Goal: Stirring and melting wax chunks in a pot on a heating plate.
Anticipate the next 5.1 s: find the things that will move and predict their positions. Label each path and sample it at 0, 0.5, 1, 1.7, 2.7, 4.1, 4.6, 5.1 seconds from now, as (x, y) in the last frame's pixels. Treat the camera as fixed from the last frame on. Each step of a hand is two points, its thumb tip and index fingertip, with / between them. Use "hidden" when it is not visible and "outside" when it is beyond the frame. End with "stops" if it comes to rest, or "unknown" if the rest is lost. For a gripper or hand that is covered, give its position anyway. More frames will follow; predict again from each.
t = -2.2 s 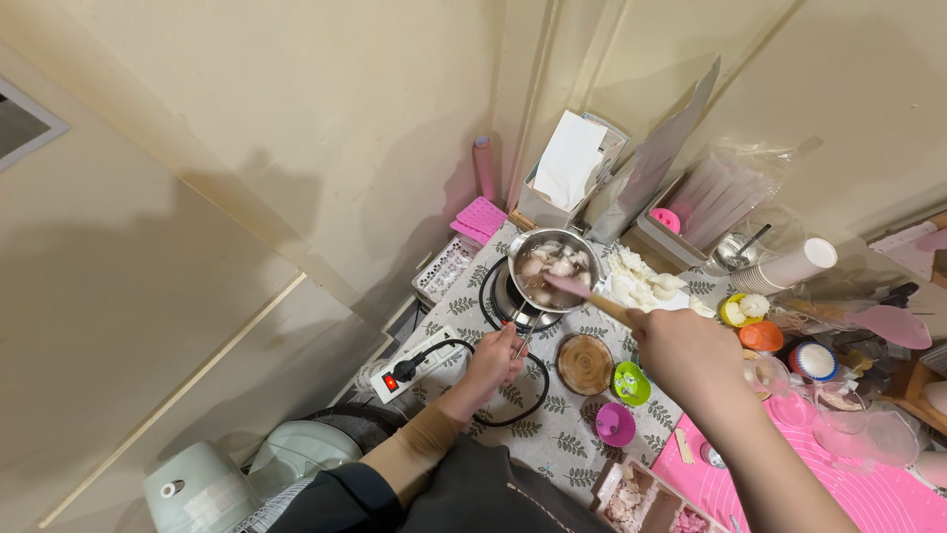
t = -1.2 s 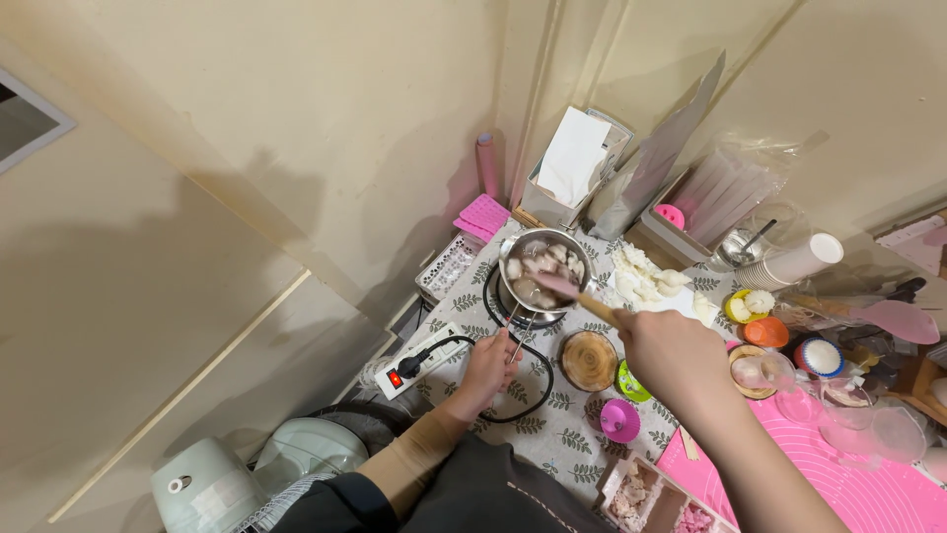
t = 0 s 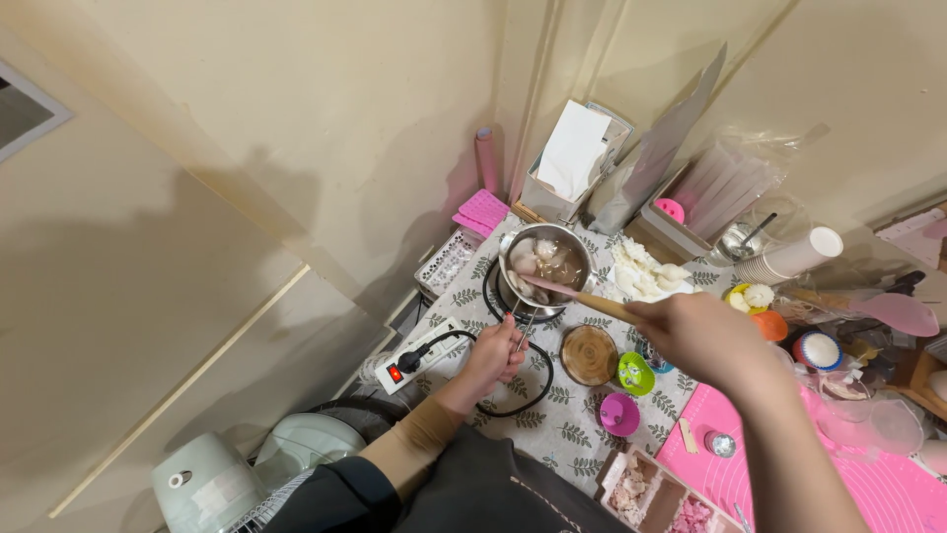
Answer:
pink spatula with wooden handle: (592, 301) (606, 307) (608, 296) (590, 305) (593, 286) (612, 343) (613, 350) (584, 332)
small steel melting pot: (545, 265) (548, 266) (547, 265) (551, 267) (544, 267) (560, 278) (563, 286) (552, 282)
left hand: (508, 315)/(521, 348) (508, 316)/(521, 348) (507, 315)/(519, 348) (509, 318)/(521, 349) (505, 319)/(519, 350) (520, 330)/(534, 360) (523, 336)/(538, 366) (516, 331)/(536, 363)
right hand: (642, 328)/(629, 312) (656, 325)/(636, 312) (650, 315)/(642, 309) (633, 331)/(620, 318) (629, 318)/(620, 302) (649, 379)/(638, 339) (653, 399)/(649, 355) (586, 358)/(587, 339)

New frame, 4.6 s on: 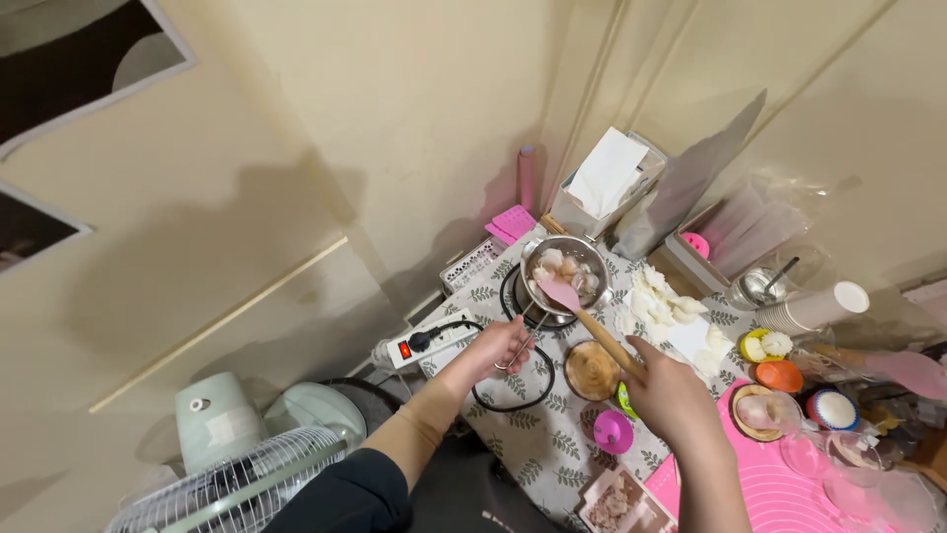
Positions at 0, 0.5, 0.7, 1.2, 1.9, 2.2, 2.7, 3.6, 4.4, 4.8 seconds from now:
pink spatula with wooden handle: (595, 329) (569, 303) (583, 307) (592, 326) (598, 325) (597, 330) (594, 322) (614, 321) (608, 290) (589, 302)
right hand: (624, 377)/(629, 339) (565, 325)/(570, 310) (602, 334)/(594, 320) (611, 380)/(608, 362) (618, 362)/(618, 347) (617, 363)/(611, 348) (608, 346)/(604, 335) (641, 324)/(636, 318) (625, 303)/(622, 299) (612, 313)/(605, 308)

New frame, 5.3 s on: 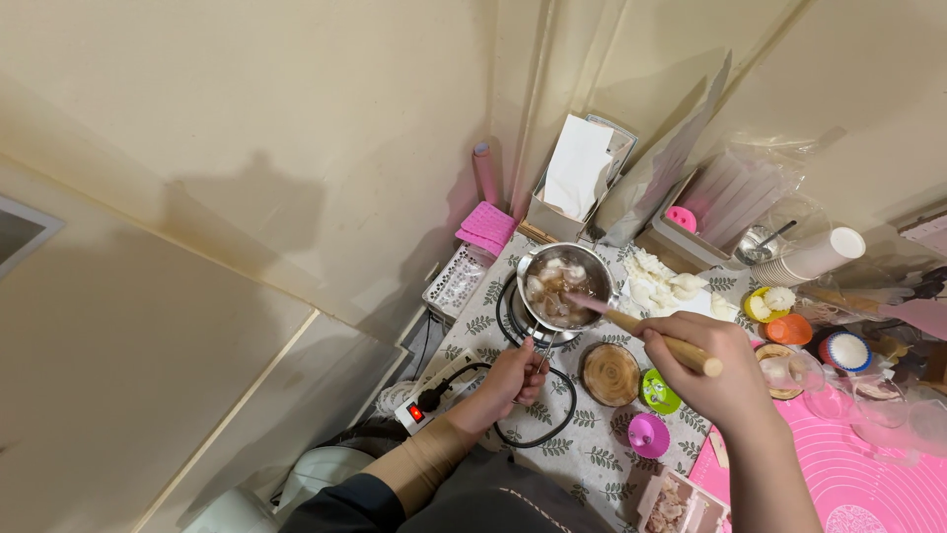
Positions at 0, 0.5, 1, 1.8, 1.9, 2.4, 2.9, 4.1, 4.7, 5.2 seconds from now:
pink spatula with wooden handle: (633, 324) (608, 313) (610, 333) (601, 330) (602, 324) (625, 341) (611, 315) (619, 332) (600, 319) (622, 351)
right hand: (650, 334)/(646, 328) (629, 330)/(622, 323) (629, 341)/(625, 334) (615, 355)/(605, 347) (614, 351)/(604, 342) (639, 357)/(631, 345) (627, 330)/(618, 322) (631, 345)/(626, 337) (613, 335)/(608, 324) (639, 376)/(627, 367)

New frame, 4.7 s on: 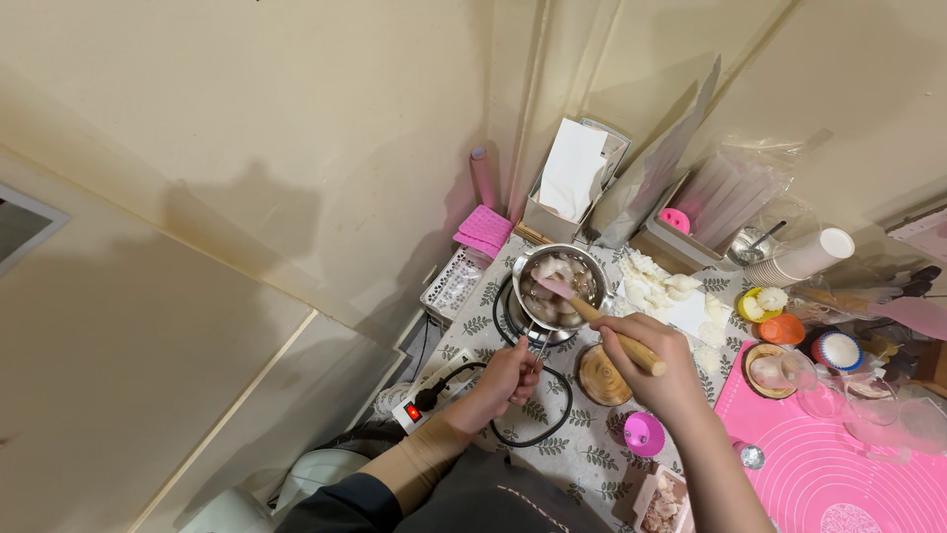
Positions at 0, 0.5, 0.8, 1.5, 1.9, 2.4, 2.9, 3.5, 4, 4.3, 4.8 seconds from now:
pink spatula with wooden handle: (592, 317) (613, 349) (594, 333) (603, 338) (615, 330) (595, 334) (601, 328) (603, 334) (624, 338) (606, 342) (614, 326)
right hand: (605, 332)/(600, 322) (630, 373)/(619, 364) (606, 360)/(596, 352) (628, 361)/(616, 359) (631, 356)/(620, 346) (615, 359)/(606, 354) (612, 354)/(606, 345) (631, 357)/(618, 357) (641, 362)/(632, 353) (633, 365)/(622, 361) (620, 348)/(615, 342)

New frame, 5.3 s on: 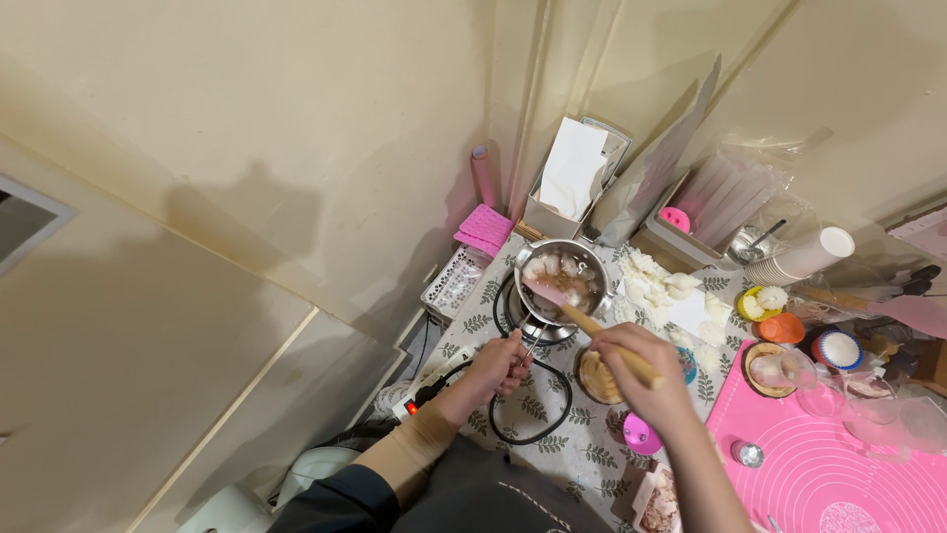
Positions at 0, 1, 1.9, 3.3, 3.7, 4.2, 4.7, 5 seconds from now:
pink spatula with wooden handle: (589, 326) (595, 316) (597, 316) (611, 332) (602, 307) (606, 330) (600, 310) (616, 330)
right hand: (603, 347)/(593, 346) (606, 340)/(599, 335) (614, 336)/(606, 335) (629, 350)/(620, 343) (618, 327)/(609, 322) (625, 341)/(617, 339) (613, 328)/(604, 320) (630, 336)/(623, 331)

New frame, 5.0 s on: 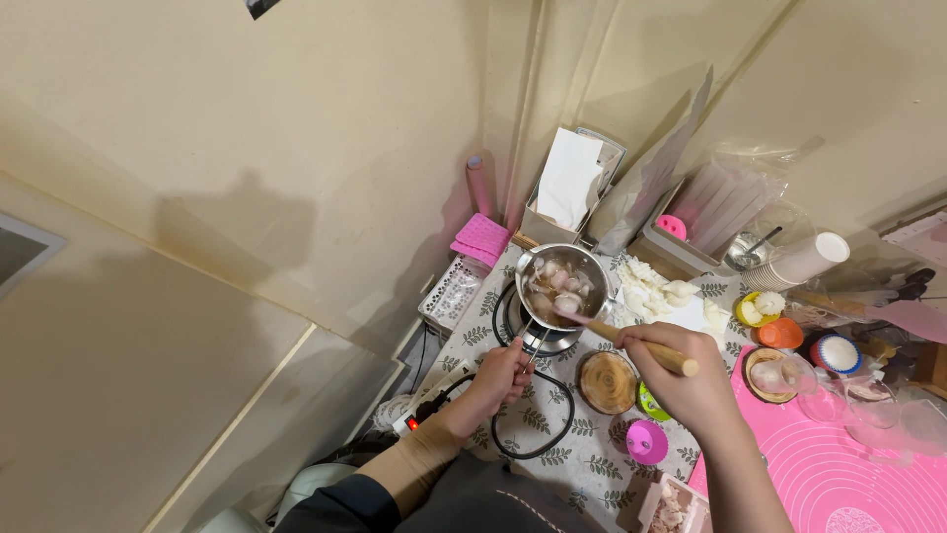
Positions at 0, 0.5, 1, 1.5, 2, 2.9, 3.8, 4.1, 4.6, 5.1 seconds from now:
pink spatula with wooden handle: (617, 336) (603, 313) (599, 332) (619, 321) (593, 311) (597, 308) (604, 312) (592, 333) (609, 331) (592, 318)
right hand: (631, 342)/(625, 338) (622, 327)/(612, 320) (612, 345)/(605, 341) (628, 331)/(624, 326) (609, 324)/(601, 320) (608, 325)/(604, 318) (618, 326)/(612, 318) (605, 345)/(599, 339) (622, 343)/(616, 336) (608, 333)/(602, 324)

